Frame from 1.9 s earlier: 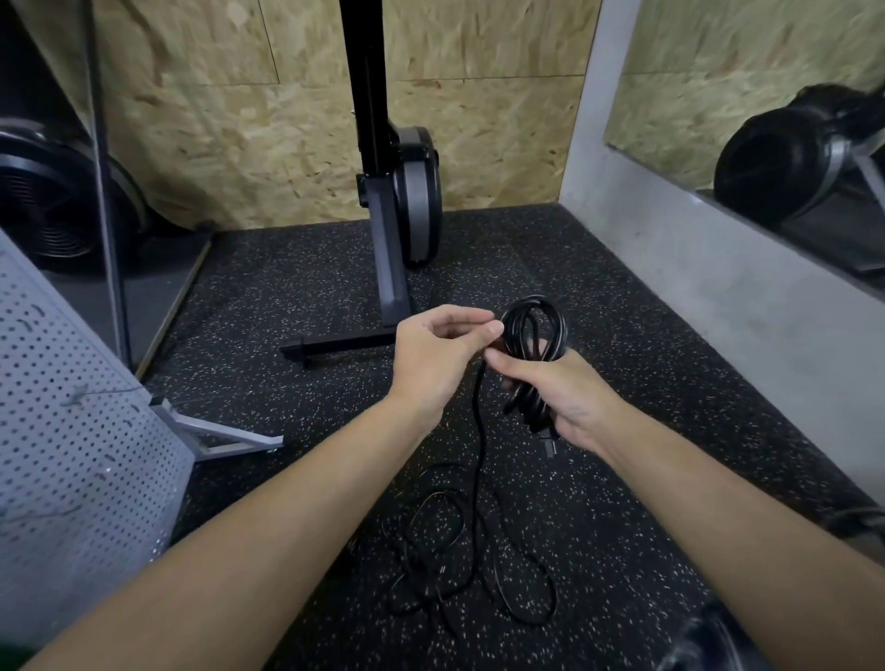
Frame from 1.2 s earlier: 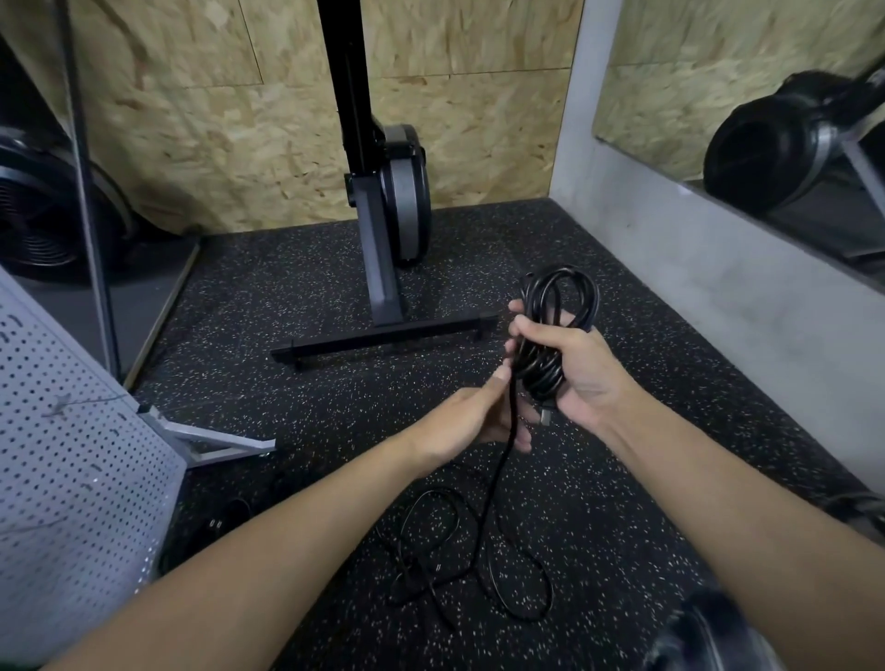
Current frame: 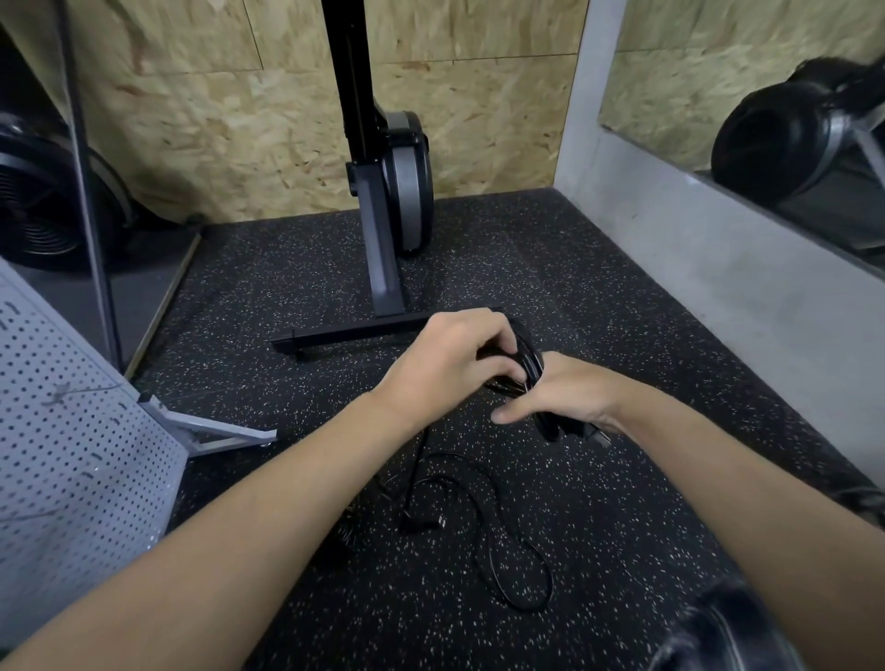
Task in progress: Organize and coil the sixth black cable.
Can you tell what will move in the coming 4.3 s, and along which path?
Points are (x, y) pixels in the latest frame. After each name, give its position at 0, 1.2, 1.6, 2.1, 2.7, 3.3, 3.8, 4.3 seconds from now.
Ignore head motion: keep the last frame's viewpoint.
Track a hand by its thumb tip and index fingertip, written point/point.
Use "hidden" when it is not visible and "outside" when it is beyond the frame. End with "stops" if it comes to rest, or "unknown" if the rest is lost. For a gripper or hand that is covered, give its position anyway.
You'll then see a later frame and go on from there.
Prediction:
long black power cable: (528, 374) (568, 339) (554, 329) (570, 321) (555, 348) (525, 391) (560, 350) (532, 346)
left hand: (516, 370)/(505, 358) (464, 347)/(465, 384) (525, 365)/(516, 404) (526, 385)/(510, 429) (509, 369)/(505, 370) (512, 356)/(474, 331) (481, 366)/(469, 385) (501, 324)/(479, 357)
right hand: (489, 421)/(486, 393) (552, 370)/(517, 343) (517, 350)/(511, 328) (525, 325)/(520, 307) (503, 355)/(515, 351) (510, 416)/(506, 402) (538, 367)/(534, 341) (502, 368)/(492, 341)

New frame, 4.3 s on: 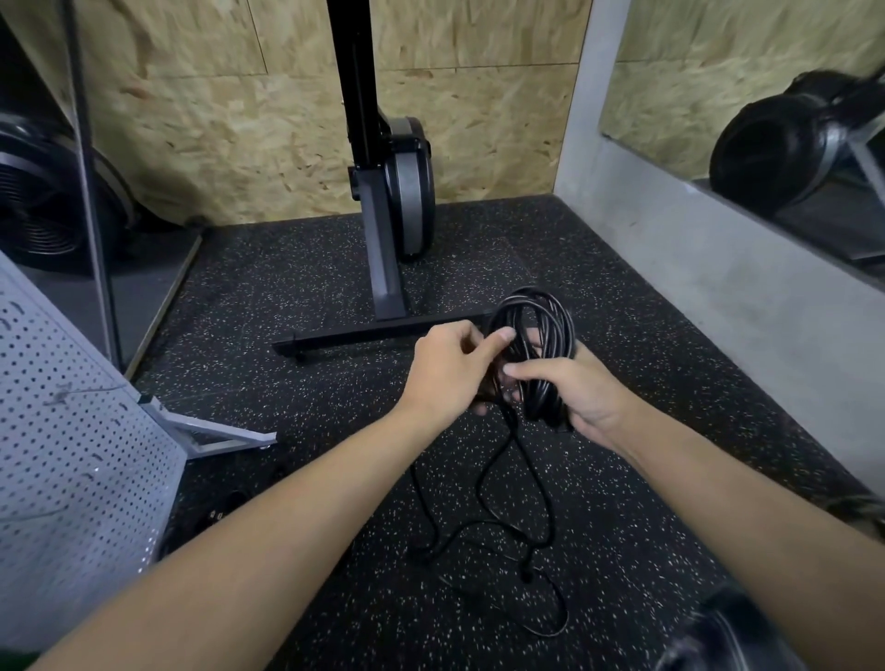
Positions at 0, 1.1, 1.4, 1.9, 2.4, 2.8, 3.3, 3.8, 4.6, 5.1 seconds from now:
long black power cable: (535, 351) (555, 325) (566, 323) (593, 303) (629, 293) (607, 314) (557, 348) (560, 356) (583, 339) (578, 342)
left hand: (505, 329)/(482, 362) (517, 352)/(510, 355) (534, 391)/(520, 362) (519, 453)/(517, 411) (487, 385)/(483, 395) (489, 377)/(488, 384) (513, 337)/(505, 341) (490, 391)/(479, 376) (472, 341)/(468, 350) (465, 336)/(477, 314)
right hand: (505, 373)/(496, 346) (525, 345)/(522, 328) (533, 337)/(531, 321) (553, 313)/(551, 291) (586, 313)/(590, 303) (569, 326)/(580, 323) (512, 334)/(519, 362) (545, 382)/(526, 366) (569, 366)/(551, 360) (565, 373)/(554, 371)

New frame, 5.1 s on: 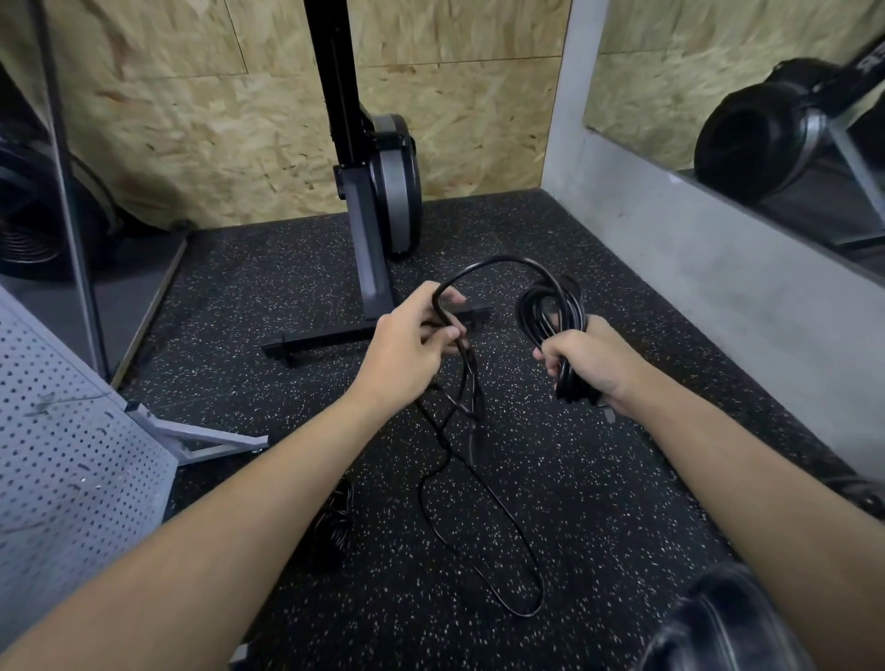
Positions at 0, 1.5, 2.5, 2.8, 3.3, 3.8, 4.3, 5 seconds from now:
long black power cable: (561, 335) (543, 323) (603, 288) (615, 287) (608, 291) (592, 292) (573, 296) (563, 305)
left hand: (450, 332)/(460, 310) (511, 342)/(500, 365) (489, 432)/(484, 415) (492, 427)/(476, 400) (461, 400)/(476, 384) (469, 389)/(453, 388) (450, 412)/(454, 425) (464, 409)/(489, 425)
right hand: (549, 366)/(539, 364) (507, 324)/(505, 317) (557, 292)/(562, 283) (567, 289)/(575, 277) (560, 300)/(566, 294) (546, 311)/(553, 306) (534, 321)/(543, 310) (526, 328)/(533, 315)

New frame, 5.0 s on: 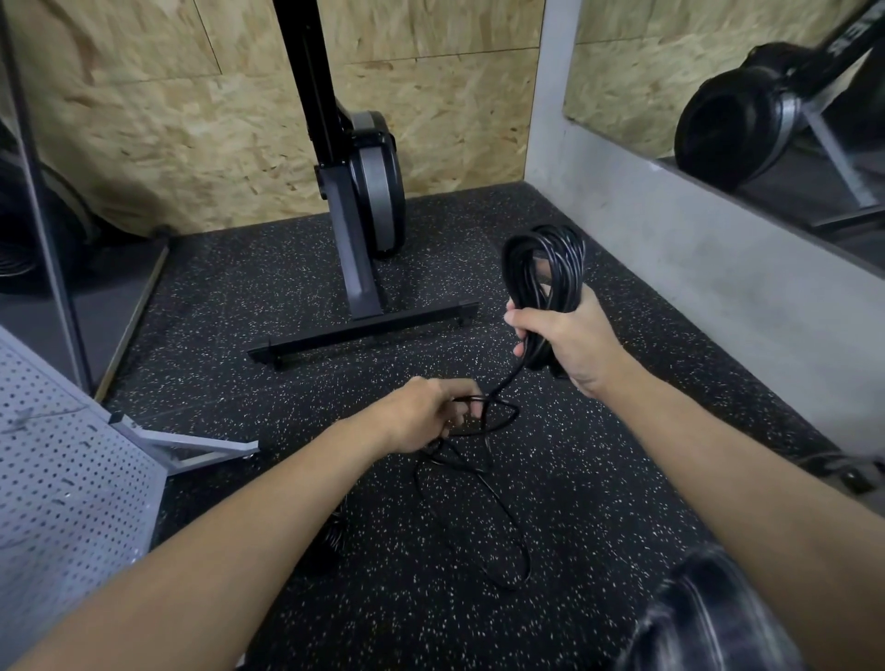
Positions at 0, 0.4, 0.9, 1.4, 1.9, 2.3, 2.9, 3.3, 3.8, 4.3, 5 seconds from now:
long black power cable: (542, 296) (553, 287) (556, 287) (562, 287) (564, 284) (521, 323) (509, 354) (527, 354) (535, 350) (501, 346) (528, 316)
left hand: (449, 405)/(474, 419) (481, 405)/(500, 392) (471, 407)/(476, 409) (484, 376)/(438, 406) (481, 368)/(486, 371) (500, 349)/(448, 328) (509, 359)/(473, 334) (482, 366)/(445, 359) (445, 313)/(449, 312) (457, 324)/(464, 305) (471, 345)/(482, 386)
right hand: (506, 320)/(513, 307) (512, 303)/(508, 294) (512, 298)/(511, 289) (517, 297)/(522, 287) (513, 303)/(535, 290) (473, 343)/(482, 327) (453, 398)/(447, 352) (508, 386)/(510, 375) (513, 378)/(507, 370) (470, 383)/(469, 357) (493, 331)/(485, 320)

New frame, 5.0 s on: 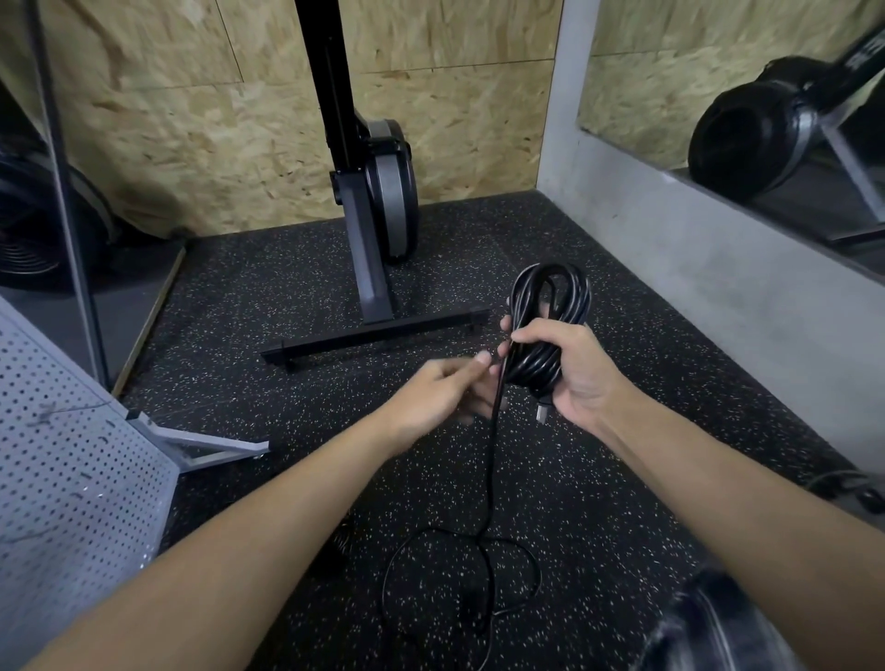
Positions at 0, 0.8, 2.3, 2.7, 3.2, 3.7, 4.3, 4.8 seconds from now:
long black power cable: (543, 325) (601, 307) (536, 346) (532, 340) (528, 341) (564, 310) (522, 368) (524, 360)
left hand: (487, 352)/(496, 393) (485, 367)/(486, 368) (461, 353)/(469, 381) (463, 331)/(471, 358) (486, 364)/(494, 364) (493, 439)/(480, 448) (505, 379)/(472, 353) (468, 337)/(445, 345)
right hand: (509, 339)/(501, 328) (547, 308)/(567, 301) (529, 377)/(493, 358) (519, 373)/(494, 350) (502, 378)/(491, 352) (523, 338)/(530, 326) (469, 402)/(475, 357) (518, 410)/(492, 391)

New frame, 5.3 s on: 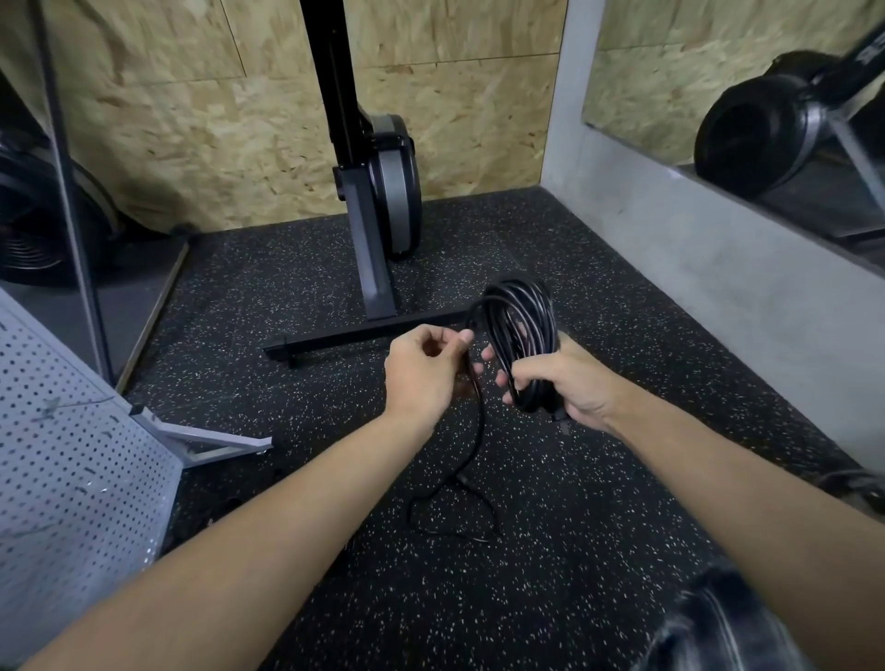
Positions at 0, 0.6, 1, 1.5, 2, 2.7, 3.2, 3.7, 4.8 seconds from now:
long black power cable: (526, 344) (524, 341) (554, 316) (542, 342) (520, 360) (531, 353) (514, 357) (516, 345) (556, 319)
left hand: (464, 331)/(461, 346) (476, 338)/(480, 332) (490, 417)/(485, 442) (500, 364)/(484, 349) (484, 344)/(482, 336) (456, 342)/(459, 346) (478, 342)/(468, 346) (472, 329)/(468, 334) (504, 406)/(500, 400)
right hand: (516, 387)/(489, 363) (511, 384)/(483, 359) (520, 353)/(520, 334) (498, 357)/(508, 359) (504, 402)/(497, 388) (521, 385)/(504, 377) (494, 397)/(486, 383) (501, 388)/(491, 372) (530, 347)/(560, 248)

